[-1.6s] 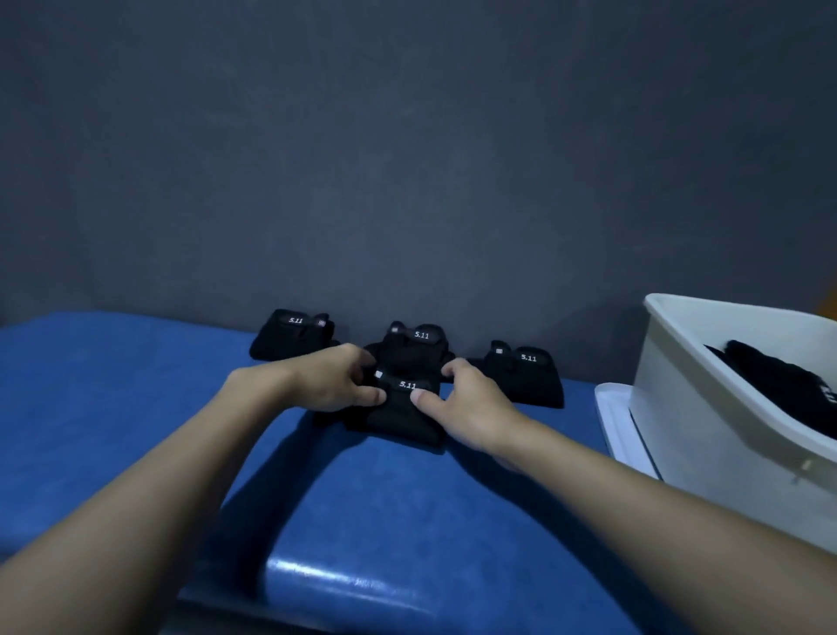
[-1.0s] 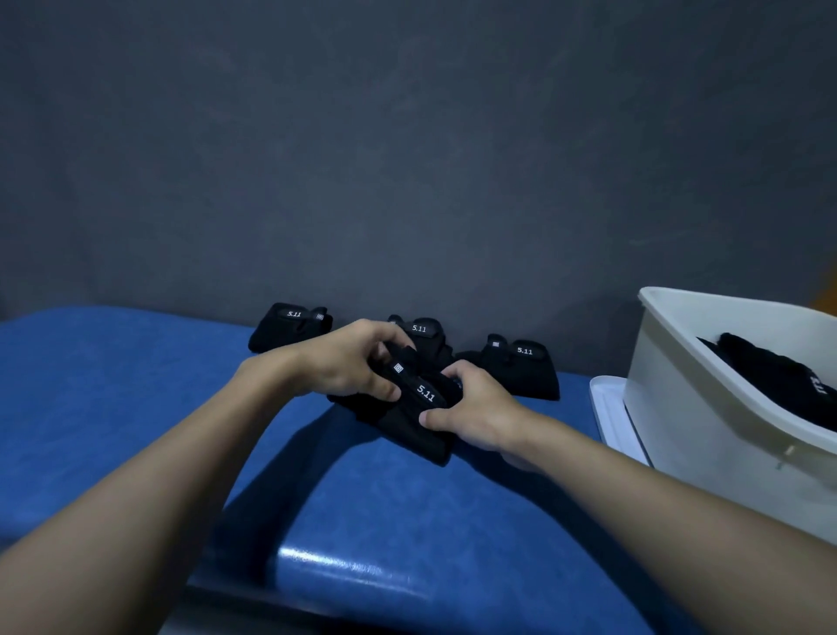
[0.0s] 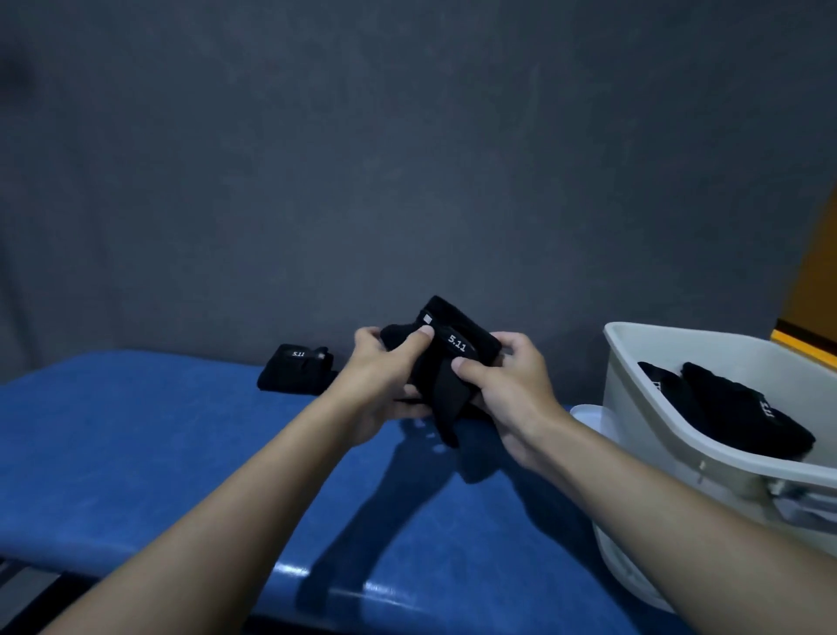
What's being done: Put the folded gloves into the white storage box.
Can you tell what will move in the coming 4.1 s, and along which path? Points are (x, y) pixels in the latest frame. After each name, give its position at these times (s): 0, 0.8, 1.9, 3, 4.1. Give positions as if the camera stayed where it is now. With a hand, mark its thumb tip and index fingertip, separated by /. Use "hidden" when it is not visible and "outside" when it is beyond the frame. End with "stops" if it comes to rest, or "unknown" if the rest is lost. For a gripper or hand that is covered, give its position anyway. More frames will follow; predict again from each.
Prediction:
folded black gloves: (445, 360) (522, 291) (719, 403) (678, 423) hidden
left hand: (432, 329)/(402, 333) (520, 242)/(472, 222) (658, 366)/(662, 356) (666, 376)/(661, 364) (437, 372)/(434, 369)
right hand: (452, 363)/(473, 341) (538, 276)/(530, 280) (732, 392)/(711, 366) (687, 443)/(651, 408) (482, 313)/(475, 307)

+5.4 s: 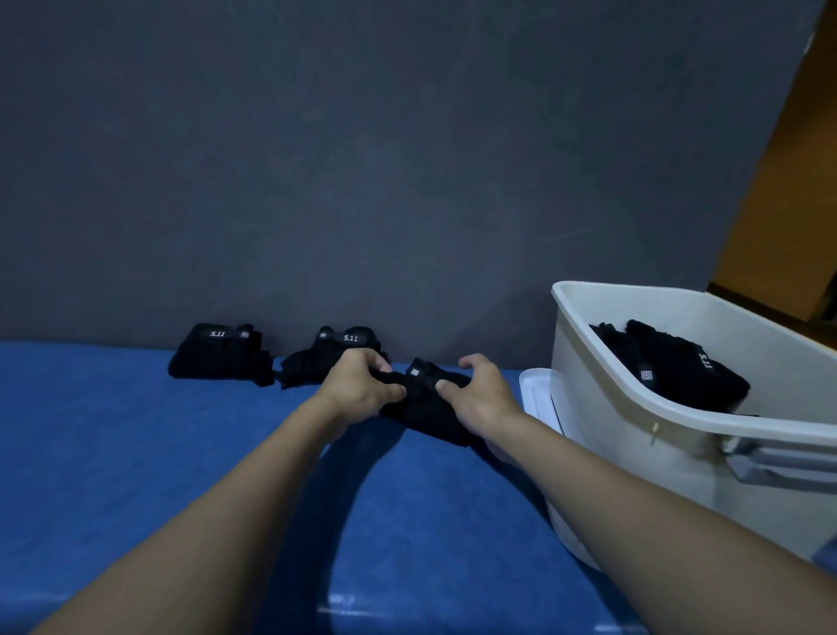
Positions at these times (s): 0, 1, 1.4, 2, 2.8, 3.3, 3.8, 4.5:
folded black gloves: (426, 402) (437, 295) (533, 269) (744, 319) (736, 385) (719, 387) (720, 385) hidden
left hand: (402, 391)/(390, 382) (414, 252)/(422, 203) (517, 211)/(496, 148) (644, 282)/(644, 260) (640, 331)/(635, 323) (637, 332)/(630, 325) (634, 321)/(632, 313) (352, 327)/(351, 319)
right hand: (440, 378)/(460, 360) (451, 267)/(453, 247) (548, 249)/(557, 212) (772, 281)/(756, 247) (754, 381)/(739, 367) (733, 383)/(698, 331) (734, 366)/(702, 332) (406, 311)/(410, 301)

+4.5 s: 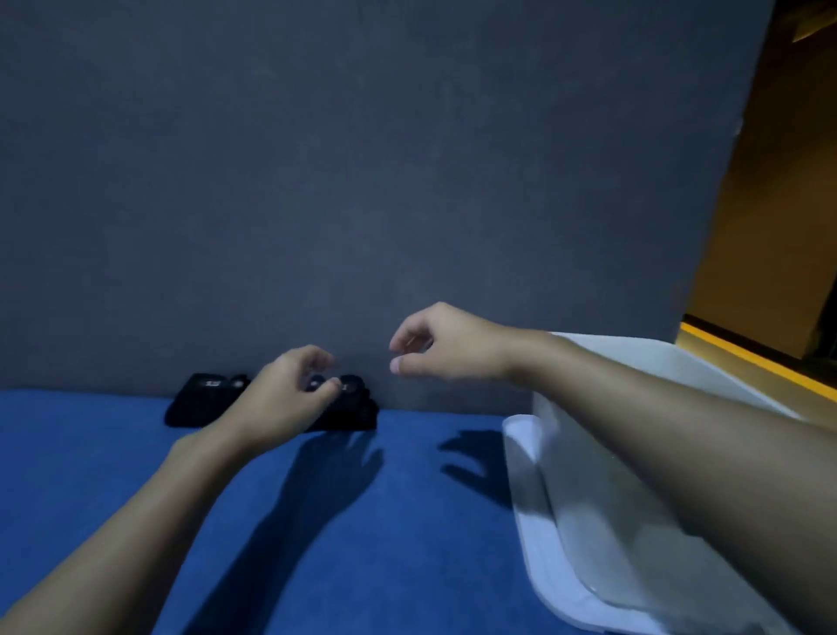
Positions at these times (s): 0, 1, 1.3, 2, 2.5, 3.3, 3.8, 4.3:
folded black gloves: (345, 406) (345, 427) (351, 437) (354, 387) (437, 290) (615, 351) (580, 373) (579, 371)
left hand: (339, 380)/(339, 371) (336, 422)/(324, 417) (340, 427)/(327, 413) (344, 358)/(348, 329) (393, 251)/(363, 235) (560, 354)/(561, 356) (556, 362)/(558, 368) (556, 365)/(560, 368)
right hand: (387, 367)/(392, 356) (348, 407)/(365, 411) (352, 421)/(369, 405) (360, 386)/(350, 370) (452, 276)/(450, 265) (629, 329)/(636, 293) (585, 364)/(592, 347) (581, 379)/(588, 348)

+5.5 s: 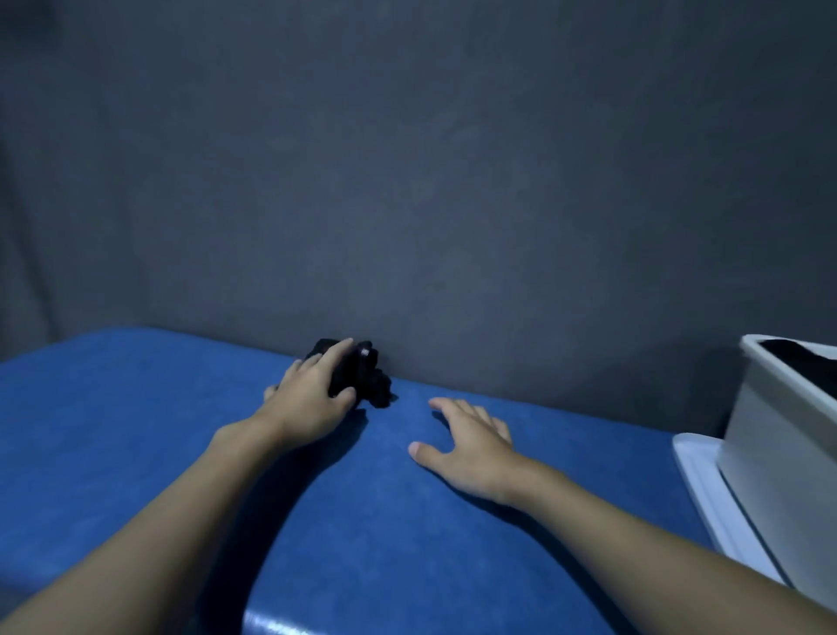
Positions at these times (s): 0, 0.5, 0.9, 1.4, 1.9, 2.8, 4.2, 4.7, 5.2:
folded black gloves: (351, 372) (380, 381) (375, 376) (382, 373) (449, 297) outside outside outside (600, 377)
white storage box: (789, 458) (789, 458) (789, 458) (789, 458) (789, 458) (789, 458) (789, 458) (789, 458) outside
left hand: (349, 390)/(350, 338) (368, 391)/(365, 333) (353, 379)/(334, 349) (377, 350)/(349, 355) (463, 260)/(454, 254) outside outside outside outside
right hand: (407, 438)/(428, 393) (402, 398)/(436, 362) (375, 384)/(399, 356) (390, 385)/(391, 371) (493, 316)/(523, 282) outside outside outside outside

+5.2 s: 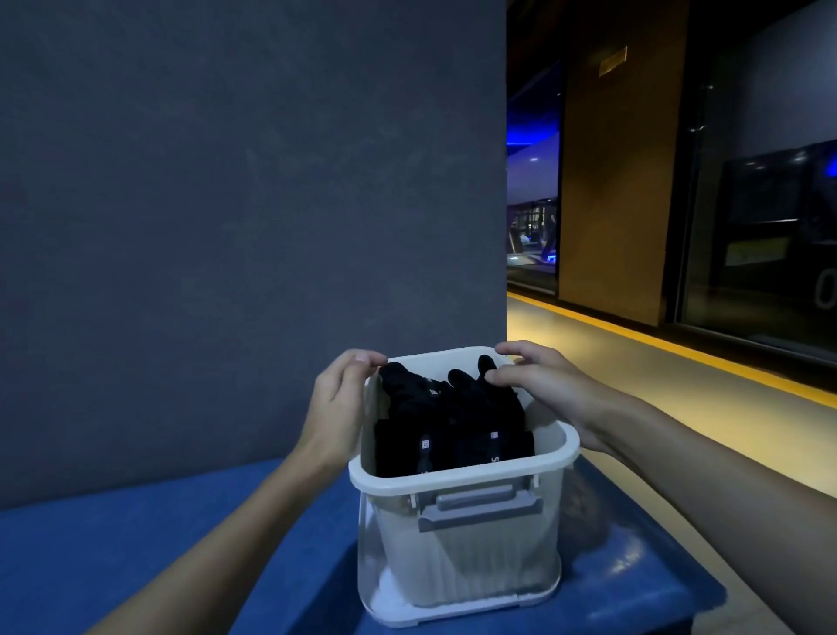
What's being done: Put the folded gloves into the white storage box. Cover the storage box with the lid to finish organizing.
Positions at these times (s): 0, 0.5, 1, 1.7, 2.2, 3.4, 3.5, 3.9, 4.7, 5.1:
white storage box: (464, 482) (300, 480) (151, 531) outside outside outside outside outside outside outside
white plastic box lid: (455, 570) (455, 570) (455, 570) (425, 530) (434, 508) (255, 341) (233, 350) (152, 439) (180, 447) (186, 446)
left hand: (366, 358)/(393, 368) (202, 345)/(246, 350) (105, 407)/(138, 407) (278, 601)/(297, 582) (319, 564)/(338, 549) (243, 448)/(273, 338) (215, 464)/(262, 357) (87, 528)/(183, 458) (130, 573)/(187, 493) (186, 591)/(212, 487)
right hand: (486, 371)/(488, 343) (346, 350)/(355, 334) (235, 407)/(247, 382) (349, 627)/(379, 600) (397, 545)/(404, 553) (287, 336)/(339, 255) (274, 359)/(310, 285) (217, 467)/(242, 438) (302, 459)/(290, 459) (283, 527)/(277, 444)

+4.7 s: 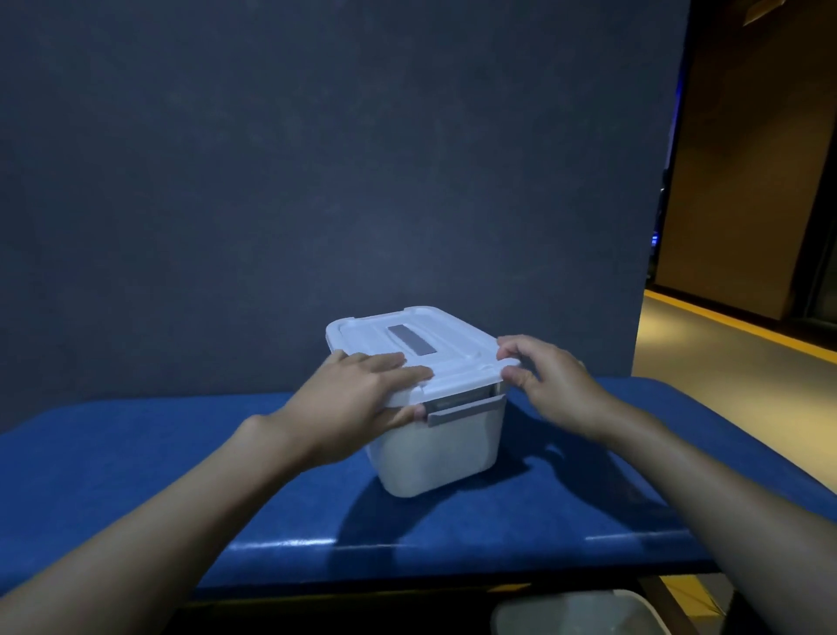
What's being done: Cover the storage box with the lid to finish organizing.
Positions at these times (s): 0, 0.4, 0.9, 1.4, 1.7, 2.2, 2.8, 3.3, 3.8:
white storage box: (429, 426) (438, 428) (442, 429) (439, 417) (432, 422) (420, 405) (357, 408) (292, 395) (278, 377)
white plastic box lid: (418, 346) (421, 346) (424, 347) (426, 343) (428, 351) (427, 348) (388, 348) (342, 340) (325, 331)
left hand: (432, 409)/(430, 377) (454, 432)/(445, 376) (453, 397)/(438, 382) (417, 390)/(425, 374) (489, 384)/(473, 382) (355, 353)/(335, 346) (319, 345)/(297, 348) (287, 366)/(281, 340) (278, 351)/(265, 329)
right hand: (502, 367)/(497, 365) (492, 413)/(482, 354) (487, 383)/(482, 359) (516, 357)/(506, 336) (497, 368)/(488, 355) (472, 360)/(487, 356) (426, 370)/(445, 344) (374, 372)/(406, 333) (358, 357)/(383, 320)

